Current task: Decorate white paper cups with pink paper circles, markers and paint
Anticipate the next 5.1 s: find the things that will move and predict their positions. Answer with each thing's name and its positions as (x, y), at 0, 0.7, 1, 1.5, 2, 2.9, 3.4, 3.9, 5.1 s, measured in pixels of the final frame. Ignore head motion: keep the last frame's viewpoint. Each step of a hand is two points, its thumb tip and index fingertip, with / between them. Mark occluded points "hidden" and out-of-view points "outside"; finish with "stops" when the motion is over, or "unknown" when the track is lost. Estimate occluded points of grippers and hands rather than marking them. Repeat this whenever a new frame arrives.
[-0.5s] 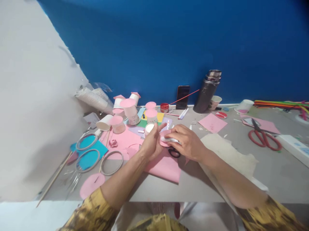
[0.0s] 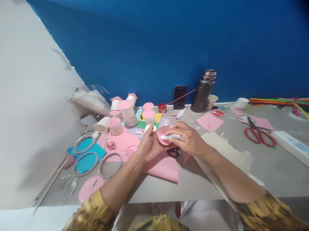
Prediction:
pink paper circle: (164, 135) (160, 137) (164, 140) (164, 138) (162, 135) (162, 139) (163, 141) (163, 142) (161, 139)
left hand: (152, 124)/(169, 126) (157, 126)/(169, 128) (157, 128)/(170, 129) (158, 127)/(173, 129) (158, 128)/(165, 123) (160, 128)/(169, 129) (161, 129)/(167, 130) (158, 129)/(170, 130) (157, 126)/(168, 128)

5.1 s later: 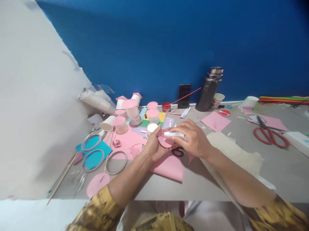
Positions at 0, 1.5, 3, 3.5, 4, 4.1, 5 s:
pink paper circle: (166, 138) (168, 138) hidden (146, 122) (148, 124) stops
white glue tube: (174, 135) (193, 126) hidden hidden hidden hidden hidden
white paper cup with purple drawing: (152, 130) (152, 130) hidden (157, 127) stops
left hand: (162, 125)/(173, 127) (159, 124)/(173, 129) (159, 128)/(160, 123) (141, 114)/(150, 114) (139, 116)/(154, 115) (139, 116)/(154, 116) (142, 116)/(156, 116)
right hand: (172, 136)/(168, 132) (194, 127)/(197, 127) (158, 137)/(158, 129) (155, 139)/(159, 122) stops

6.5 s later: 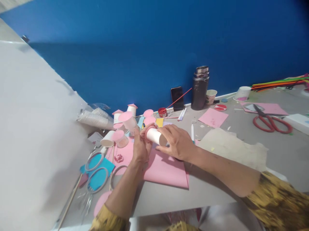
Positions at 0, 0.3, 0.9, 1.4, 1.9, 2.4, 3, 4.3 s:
pink paper circle: (148, 133) (149, 129) (150, 120) (171, 130) (175, 135) (174, 136) (160, 129) (140, 124)
white paper cup with purple drawing: (156, 136) (157, 133) (151, 132) (171, 143) (173, 147) (172, 147) (162, 138) (147, 130)
left hand: (137, 125)/(154, 125) (138, 125)/(147, 122) (145, 132)/(157, 127) (166, 141)/(178, 140) (171, 144)/(179, 141) (170, 144)/(179, 142) (166, 140)/(160, 128) (143, 128)/(146, 122)
right hand: (157, 147)/(158, 132) (157, 145)/(158, 127) (167, 123)/(167, 117) (173, 110)/(162, 120) (166, 123)/(160, 130) (165, 128)/(162, 133) (173, 115)/(174, 118) (194, 118)/(198, 123)

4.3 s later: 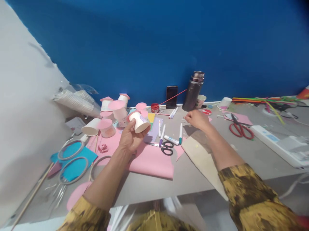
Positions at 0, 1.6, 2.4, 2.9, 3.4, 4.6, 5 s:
pink paper circle: (134, 115) (143, 112) hidden hidden (148, 117) (151, 118) (152, 118)
white paper cup with purple drawing: (140, 123) (146, 125) hidden hidden (148, 128) (152, 129) (153, 129)
white marker with teal cap: (181, 133) (261, 89) hidden hidden (249, 101) (184, 122) (181, 129)
left hand: (137, 119)/(139, 114) (143, 124)/(145, 117) unknown
right hand: (184, 118)/(187, 122) (255, 84)/(248, 90) unknown

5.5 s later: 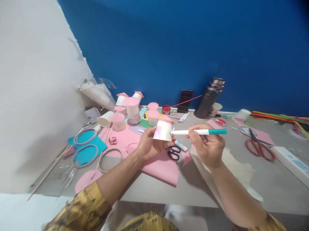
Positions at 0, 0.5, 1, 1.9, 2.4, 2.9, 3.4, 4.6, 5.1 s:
pink paper circle: (166, 119) (165, 120) (164, 121) (162, 120) (162, 121) (161, 121) (161, 120) (160, 120) (163, 122)
white marker with teal cap: (198, 132) (197, 135) (192, 142) (193, 143) (192, 147) (193, 147) (192, 144) (192, 143) (193, 145)
left hand: (159, 126)/(172, 126) (155, 123)/(169, 126) (155, 123)/(167, 127) (154, 123)/(167, 126) (153, 123)/(168, 127) (152, 123)/(168, 127) (153, 122)/(166, 125) (156, 123)/(167, 126) (157, 124)/(167, 127)
right hand: (190, 132)/(189, 134) (189, 135)/(187, 137) (186, 144)/(181, 146) (187, 143)/(181, 146) (186, 146)/(179, 149) (187, 144)/(181, 149) (187, 141)/(181, 142) (185, 140)/(182, 142) (185, 142)/(183, 145)

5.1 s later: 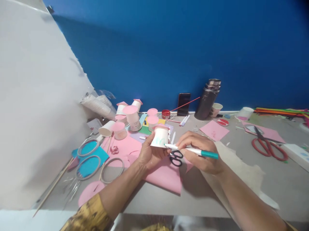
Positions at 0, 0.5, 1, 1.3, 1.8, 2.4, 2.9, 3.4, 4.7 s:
white marker with teal cap: (191, 150) (191, 147) (195, 146) (188, 151) (201, 141) (196, 134) (194, 136) (187, 148) (189, 147)
right hand: (183, 147)/(180, 150) (183, 146)/(181, 149) (186, 144)/(183, 147) (181, 151)/(177, 153) (191, 138)/(190, 141) (187, 131)/(189, 132) (185, 136)/(184, 136) (178, 148)/(177, 148) (180, 146)/(179, 148)

